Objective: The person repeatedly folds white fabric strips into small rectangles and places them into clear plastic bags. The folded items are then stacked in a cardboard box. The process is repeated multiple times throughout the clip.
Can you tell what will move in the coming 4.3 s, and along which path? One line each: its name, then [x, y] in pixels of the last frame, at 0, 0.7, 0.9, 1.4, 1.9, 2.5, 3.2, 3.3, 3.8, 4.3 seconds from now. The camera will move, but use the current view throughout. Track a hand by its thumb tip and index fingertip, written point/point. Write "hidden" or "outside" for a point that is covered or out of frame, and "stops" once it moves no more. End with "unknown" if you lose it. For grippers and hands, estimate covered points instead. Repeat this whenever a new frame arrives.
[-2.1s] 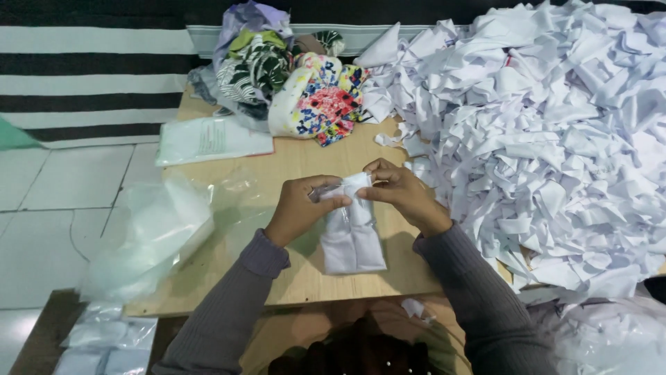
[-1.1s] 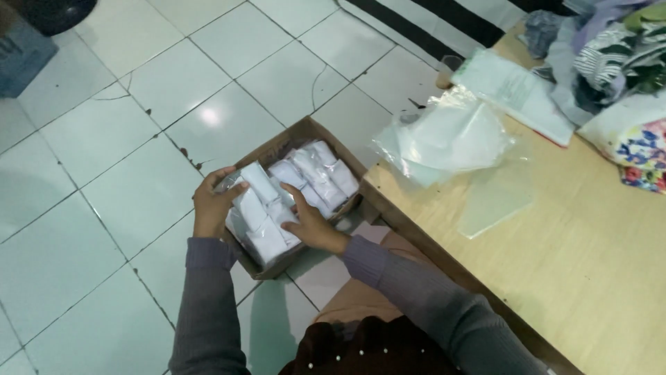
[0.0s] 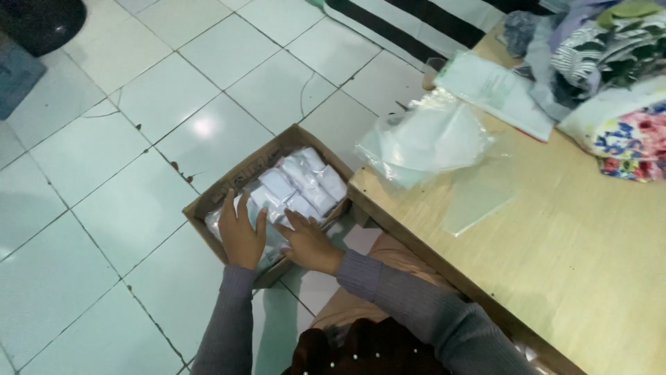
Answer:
white fabric strip: hidden hidden hidden hidden outside outside outside outside outside [655, 193]
left hand: [263, 208]/[245, 192] outside outside outside outside outside outside outside [568, 164]/[577, 162] [527, 173]/[516, 167]
right hand: [283, 251]/[276, 227] [611, 246]/[612, 240] outside outside outside outside outside outside outside [615, 219]/[616, 209]

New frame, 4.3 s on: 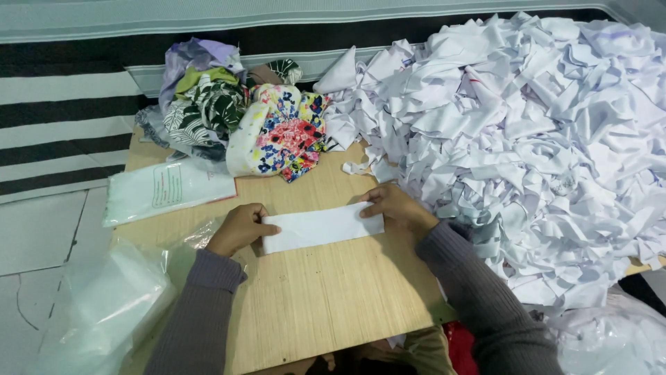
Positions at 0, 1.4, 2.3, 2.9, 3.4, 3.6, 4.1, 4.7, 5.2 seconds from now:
white fabric strip: [323, 226] [338, 222] [334, 219] [334, 219] [334, 219] [334, 219] [334, 219] hidden hidden
white fabric strip: hidden hidden [503, 99] [512, 137] [513, 157] [499, 154] [371, 184] [329, 216] [328, 215]
left hand: [277, 229]/[268, 227] [298, 222]/[298, 215] [485, 124]/[473, 78] [509, 123]/[504, 120] [557, 156]/[556, 148] [544, 139]/[541, 135] [325, 183]/[322, 177] [274, 224]/[267, 209] [267, 224]/[262, 209]
right hand: [357, 216]/[359, 202] [377, 201]/[373, 197] [511, 94]/[509, 95] [576, 131]/[572, 126] [551, 178]/[539, 162] [522, 181]/[514, 170] [428, 179]/[422, 168] [374, 201]/[378, 197] [368, 206]/[377, 198]

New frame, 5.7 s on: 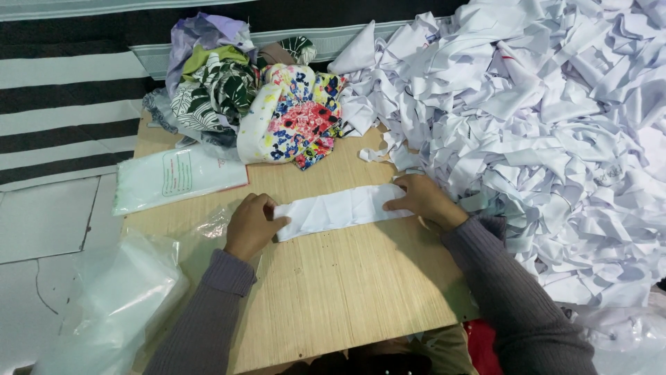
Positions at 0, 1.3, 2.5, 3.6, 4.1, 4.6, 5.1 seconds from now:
white fabric strip: [341, 209] [342, 229] [343, 241] [335, 208] [337, 213] [329, 206] [314, 203]
left hand: [285, 221]/[276, 210] [282, 245]/[279, 229] [283, 250]/[284, 228] [280, 201]/[271, 187] [329, 216]/[333, 201] [376, 241]/[374, 215] [383, 225]/[352, 198]
right hand: [382, 208]/[392, 190] [398, 225]/[400, 214] [395, 232]/[391, 212] [386, 212]/[385, 191] [398, 205]/[382, 203] [393, 210]/[373, 203] [366, 213]/[363, 200]

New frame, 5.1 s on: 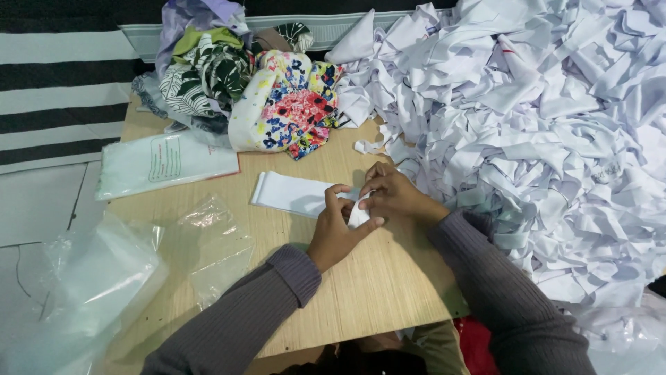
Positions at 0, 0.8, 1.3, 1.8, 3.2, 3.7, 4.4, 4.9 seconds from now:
white fabric strip: [309, 197] [303, 196] [308, 196] [321, 199] [316, 208] [330, 207] [325, 201] [324, 204]
left hand: [378, 220]/[347, 192] [343, 206]/[335, 184] [360, 219]/[355, 216] [307, 188]/[290, 178] [277, 189]/[262, 178] [302, 172]/[297, 165] [361, 261]/[352, 239] [340, 241]/[339, 233]
right hand: [361, 208]/[359, 195] [355, 194]/[359, 185] [362, 197]/[354, 197] [369, 206]/[359, 201] [367, 230]/[362, 225] [364, 245]/[362, 240] [363, 250]/[362, 243] [357, 233]/[356, 226]

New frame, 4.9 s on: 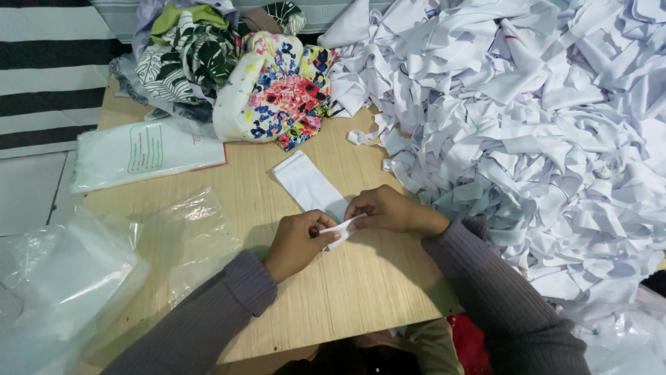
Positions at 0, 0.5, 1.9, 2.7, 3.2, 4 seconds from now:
left hand: [334, 237]/[333, 229] [332, 232]/[332, 221] [325, 224]/[318, 211] stops
right hand: [351, 229]/[350, 222] [345, 218]/[341, 211] [341, 207]/[336, 203] [342, 216]/[338, 201] [341, 221]/[340, 209] [345, 213]/[340, 205]

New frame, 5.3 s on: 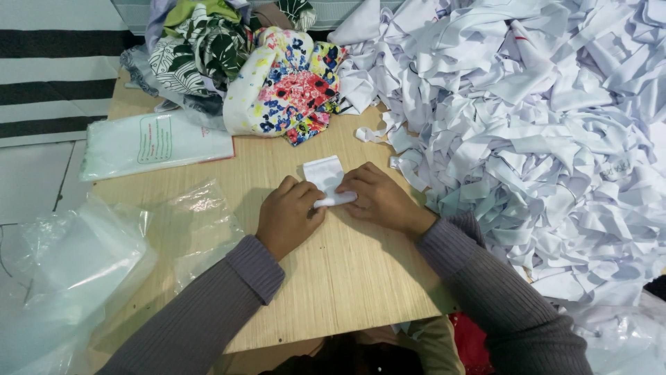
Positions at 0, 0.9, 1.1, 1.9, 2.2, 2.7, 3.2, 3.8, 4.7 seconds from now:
empty clear plastic bag: [203, 232] [203, 232] [203, 232] [203, 232] [203, 232] [203, 232] [196, 246] [204, 248] [309, 203]
left hand: [323, 207]/[321, 199] [316, 194]/[317, 189] [324, 206]/[318, 189] [324, 189]/[325, 177] [323, 190]/[327, 168] [305, 176]/[299, 143] [240, 277]/[213, 241] [225, 272]/[191, 240] [243, 154]/[242, 149]
right hand: [345, 205]/[340, 190] [349, 188]/[344, 175] [344, 206]/[340, 184] [344, 172]/[342, 162] [343, 183]/[334, 154] [354, 171]/[365, 133] [315, 198]/[306, 163] [242, 253]/[244, 247] [344, 175]/[343, 164]

